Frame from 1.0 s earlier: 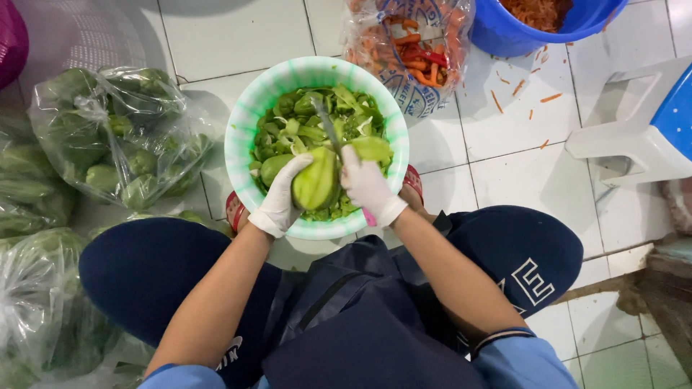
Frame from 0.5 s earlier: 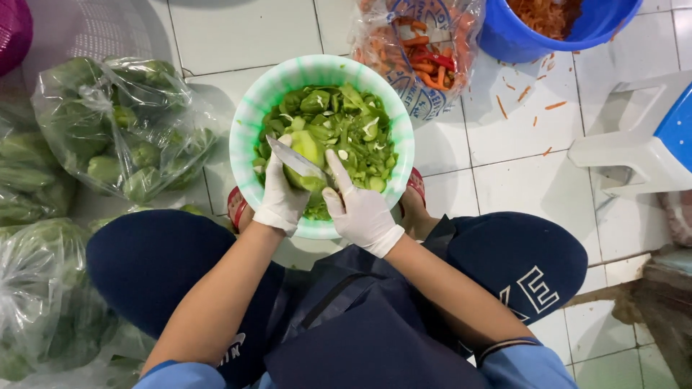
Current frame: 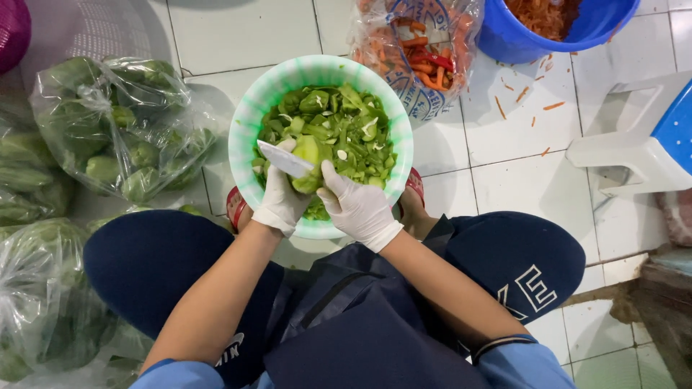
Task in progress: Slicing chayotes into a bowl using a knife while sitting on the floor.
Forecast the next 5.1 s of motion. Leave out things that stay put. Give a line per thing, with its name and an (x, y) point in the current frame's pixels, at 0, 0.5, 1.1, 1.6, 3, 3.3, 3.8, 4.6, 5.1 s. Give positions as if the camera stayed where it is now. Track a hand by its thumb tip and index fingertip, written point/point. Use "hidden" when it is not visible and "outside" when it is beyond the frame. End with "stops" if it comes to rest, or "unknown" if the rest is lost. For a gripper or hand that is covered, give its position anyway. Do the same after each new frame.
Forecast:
kitchen knife with pink handle: (301, 168) (302, 165) (309, 159) (317, 152) (306, 159) (310, 159) (313, 157) (322, 168) (332, 152)
green chayote: (306, 164) (307, 167) (313, 161) (319, 173) (312, 161) (316, 164) (315, 168) (316, 174) (318, 178)
left hand: (292, 137)/(307, 140) (296, 143)/(310, 146) (311, 150)/(314, 148) (324, 162)/(319, 138) (301, 139)/(313, 143) (307, 138)/(318, 144) (314, 145)/(321, 145) (310, 145)/(319, 145) (315, 150)/(322, 149)
right hand: (325, 192)/(323, 166) (327, 192)/(324, 167) (335, 185)/(330, 157) (339, 179)/(336, 135) (328, 187)/(328, 162) (331, 188)/(333, 161) (335, 183)/(333, 148) (339, 186)/(341, 143) (353, 173)/(346, 140)

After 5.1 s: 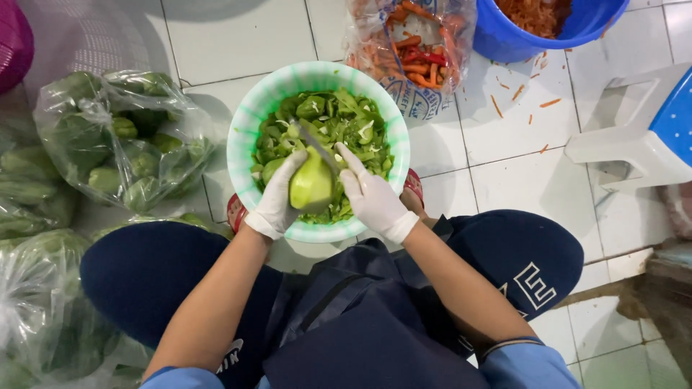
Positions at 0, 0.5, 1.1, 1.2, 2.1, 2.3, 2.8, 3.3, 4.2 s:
kitchen knife with pink handle: (324, 156) (312, 157) (324, 160) (323, 157) (304, 186) (304, 185) (310, 179) (308, 176) (311, 167)
green chayote: (311, 182) (313, 184) (307, 166) (311, 167) (312, 170) (310, 169) (313, 174) (312, 178) (314, 185)
left hand: (308, 154)/(316, 154) (315, 155)/(318, 155) (289, 139)/(306, 145) (293, 143)/(309, 150) (292, 142)/(309, 146) (295, 140)/(309, 146) (300, 137)/(309, 142) (319, 137)/(326, 143) (319, 150)/(329, 148)
right hand: (345, 176)/(338, 144) (333, 180)/(330, 142) (343, 176)/(328, 162) (344, 178)/(333, 158) (333, 206)/(322, 170) (332, 207)/(320, 172) (338, 200)/(332, 159) (335, 198)/(324, 159) (336, 189)/(331, 150)

